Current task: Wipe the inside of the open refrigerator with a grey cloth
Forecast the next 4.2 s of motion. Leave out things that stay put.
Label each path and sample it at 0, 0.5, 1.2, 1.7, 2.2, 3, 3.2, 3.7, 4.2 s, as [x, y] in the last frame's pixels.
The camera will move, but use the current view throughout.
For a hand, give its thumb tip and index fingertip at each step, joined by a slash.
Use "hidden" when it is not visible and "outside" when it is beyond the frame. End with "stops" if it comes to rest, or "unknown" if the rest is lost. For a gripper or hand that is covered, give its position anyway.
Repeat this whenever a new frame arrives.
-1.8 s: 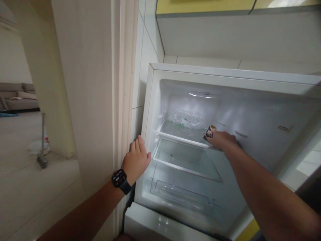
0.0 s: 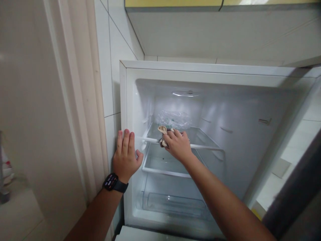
grey and beige cloth: [164, 137] [165, 135] [149, 129] [156, 122] [154, 120] [151, 114] [153, 109] [155, 111] [151, 121]
right hand: [166, 146]/[165, 138] [169, 145]/[168, 137] [148, 133]/[149, 126] [154, 125]/[154, 118] unknown

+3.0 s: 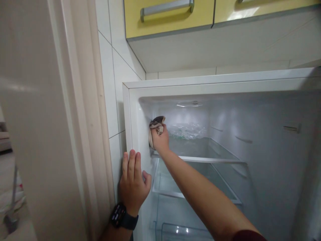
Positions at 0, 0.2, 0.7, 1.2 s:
grey and beige cloth: [156, 128] [158, 122] [160, 123] [157, 135]
right hand: [153, 127]/[156, 126] [156, 120]/[158, 118] [158, 119]/[163, 116] [154, 130]/[157, 127]

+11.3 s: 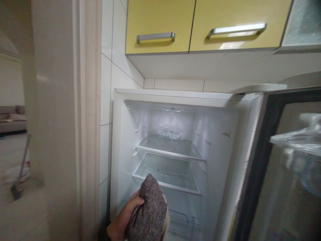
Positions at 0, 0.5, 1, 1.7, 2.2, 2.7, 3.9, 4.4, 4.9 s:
grey and beige cloth: [150, 210] [133, 227] [129, 206] [141, 151] [148, 142] [143, 151] [147, 145] [145, 150] [142, 156]
left hand: [143, 199]/[152, 189] [122, 220]/[132, 200] [107, 191]/[112, 175] [91, 169]/[93, 154] [88, 168]/[94, 154] [90, 169]/[93, 154] [89, 169]/[93, 157] stops

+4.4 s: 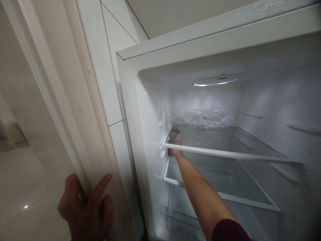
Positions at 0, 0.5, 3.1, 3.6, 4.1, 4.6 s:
grey and beige cloth: [172, 146] [170, 154] [167, 167] [168, 154] [168, 155] [169, 157]

